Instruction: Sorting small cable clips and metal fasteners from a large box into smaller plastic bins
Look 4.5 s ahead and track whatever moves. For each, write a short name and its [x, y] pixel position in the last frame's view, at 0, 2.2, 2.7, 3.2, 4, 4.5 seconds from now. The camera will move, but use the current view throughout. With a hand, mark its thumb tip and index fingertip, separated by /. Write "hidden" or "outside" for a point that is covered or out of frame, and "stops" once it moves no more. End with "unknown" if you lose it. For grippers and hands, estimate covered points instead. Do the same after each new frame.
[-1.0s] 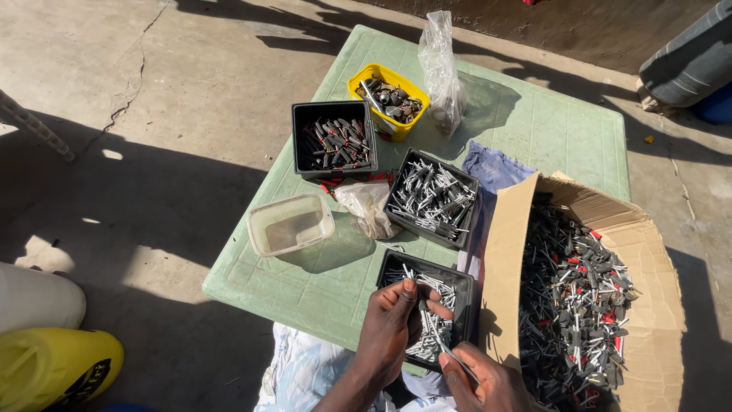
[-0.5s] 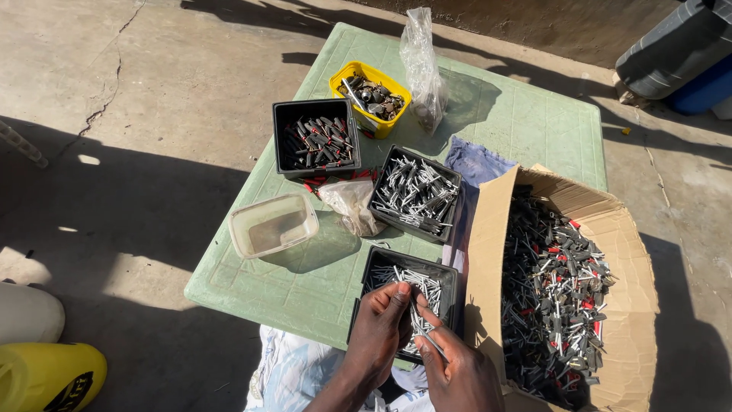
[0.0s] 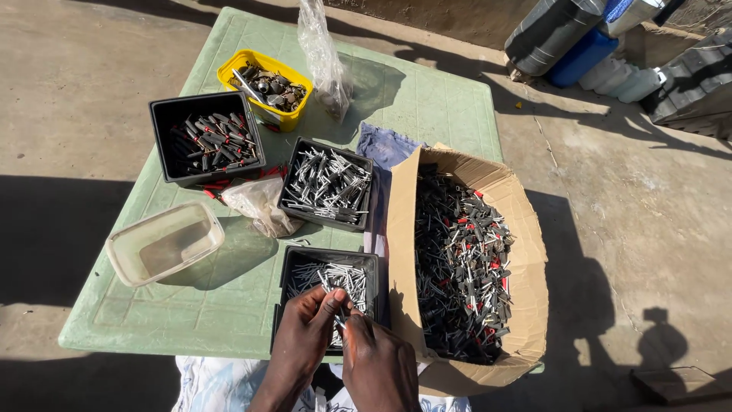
bunch of metal pins with black sleeves: [340, 309] [296, 135] hidden hidden hidden hidden
bunch of metal pins with black sleeves: hidden hidden hidden hidden [390, 326] [371, 326]
left hand: [343, 290]/[350, 310] [301, 140]/[286, 141] [291, 162]/[279, 171] [322, 281]/[327, 300] [386, 297]/[396, 321] [359, 306]/[370, 329]

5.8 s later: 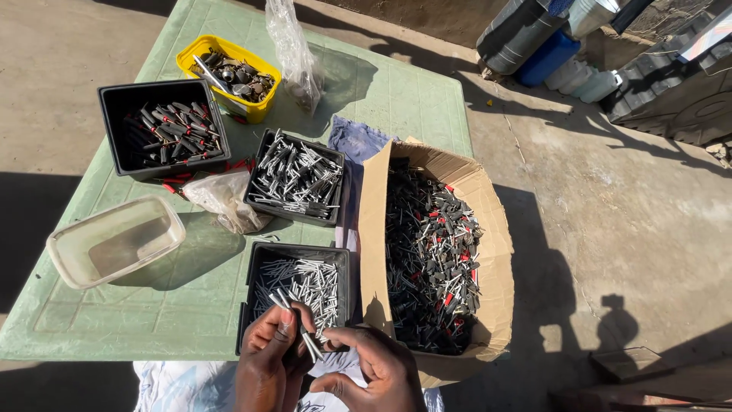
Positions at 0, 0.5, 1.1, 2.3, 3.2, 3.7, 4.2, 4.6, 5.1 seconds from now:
bunch of metal pins with black sleeves: [296, 324] [268, 320] [258, 318] [265, 319] [263, 316] [262, 317] [255, 323] [261, 323] [247, 325]
few metal pins with black sleeves: hidden hidden hidden hidden hidden [461, 270] [455, 280] [451, 289] [446, 299]
left hand: [291, 309]/[308, 330] [260, 305]/[282, 325] [249, 301]/[274, 319] [255, 301]/[278, 322] [255, 299]/[278, 320] [252, 301]/[276, 322] [246, 305]/[270, 326] [252, 305]/[276, 327] [238, 307]/[264, 328]
right hand: [321, 363]/[332, 332] [439, 309]/[460, 325] [473, 288]/[472, 276] [464, 275]/[459, 270] [460, 324]/[456, 330] [470, 275]/[463, 277] [469, 295]/[471, 301] [479, 304]/[486, 315] [463, 299]/[454, 304]

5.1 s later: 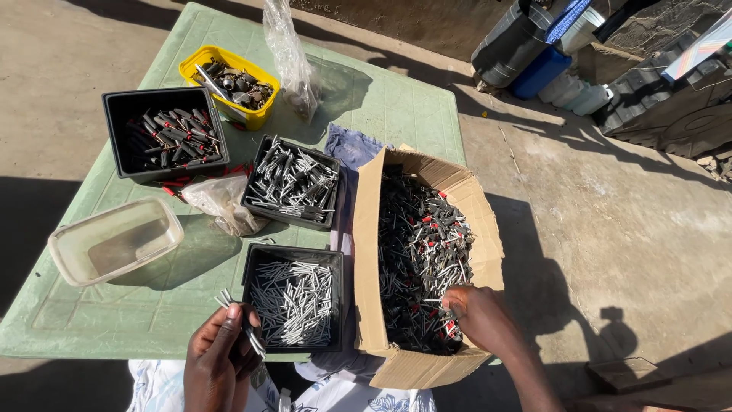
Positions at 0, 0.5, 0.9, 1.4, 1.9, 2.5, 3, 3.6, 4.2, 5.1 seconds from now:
bunch of metal pins with black sleeves: [244, 323] [240, 324] [260, 326] [251, 321] [241, 319] [236, 323] [250, 323] [253, 327] [247, 330] [248, 336]
few metal pins with black sleeves: [438, 301] [450, 289] [459, 280] [471, 268] [453, 284] [430, 304] [448, 287] [470, 264] [440, 253] [410, 245]
left hand: [235, 305]/[259, 325] [232, 306]/[256, 326] [251, 306]/[272, 329] [243, 303]/[265, 323] [234, 303]/[256, 325] [227, 305]/[250, 326] [240, 307]/[262, 329] [245, 307]/[267, 329] [240, 311]/[260, 334] [242, 316]/[262, 340]
right hand: [455, 301]/[446, 305] [436, 284]/[435, 285] [425, 281]/[432, 295] [470, 273]/[471, 279] [466, 309]/[469, 318] [446, 299]/[437, 305] [417, 282]/[421, 291] [466, 263]/[465, 273] [438, 255]/[427, 256] [409, 249]/[413, 251]

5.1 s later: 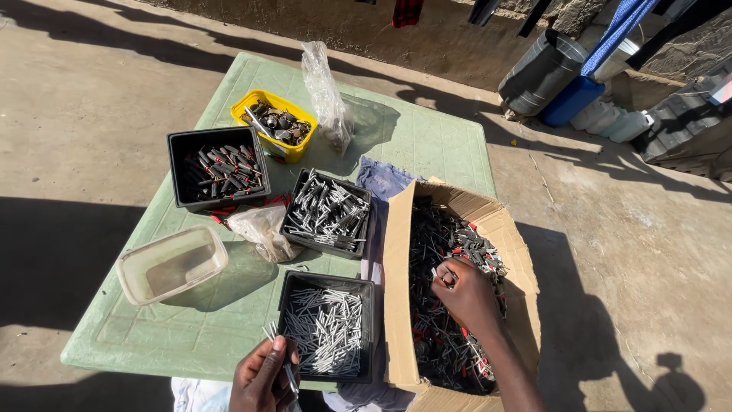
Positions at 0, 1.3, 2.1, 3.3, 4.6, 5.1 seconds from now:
bunch of metal pins with black sleeves: [284, 358] [324, 354] [313, 350] [336, 366] [302, 369] [304, 366]
few metal pins with black sleeves: [441, 276] [354, 369] [492, 314] hidden [464, 344] [476, 332]
left hand: [280, 338]/[296, 364] [328, 347]/[332, 352] [309, 337]/[318, 353] [311, 346]/[326, 359] [298, 357]/[305, 356] [301, 354]/[307, 357]
right hand: [440, 280]/[444, 282] [366, 368]/[365, 365] [475, 321]/[486, 322] [393, 392]/[387, 380] [443, 345]/[436, 335] [460, 341]/[448, 322]

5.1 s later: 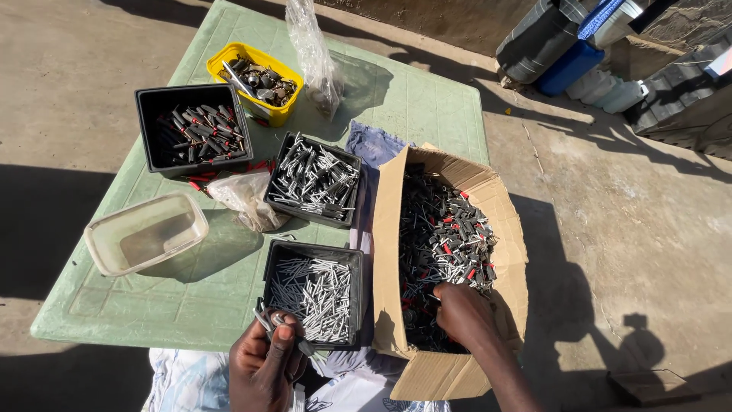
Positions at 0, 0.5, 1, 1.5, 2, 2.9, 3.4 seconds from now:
bunch of metal pins with black sleeves: [288, 336] [280, 335] [271, 339] [280, 338] [279, 335] [281, 334] [295, 338]
few metal pins with black sleeves: [463, 300] [473, 291] [472, 276] [479, 284] [486, 293] [472, 306] [367, 379]
left hand: [285, 325]/[291, 327] [275, 322]/[281, 326] [264, 326]/[272, 326] [274, 326]/[282, 327] [274, 323]/[282, 326] [277, 319]/[286, 327] [283, 321]/[291, 327]
right hand: [447, 308]/[436, 291] [458, 298]/[457, 287] [471, 294]/[471, 287] [477, 312]/[468, 292] [475, 297]/[480, 301] [464, 307]/[458, 297] [355, 368]/[340, 361]

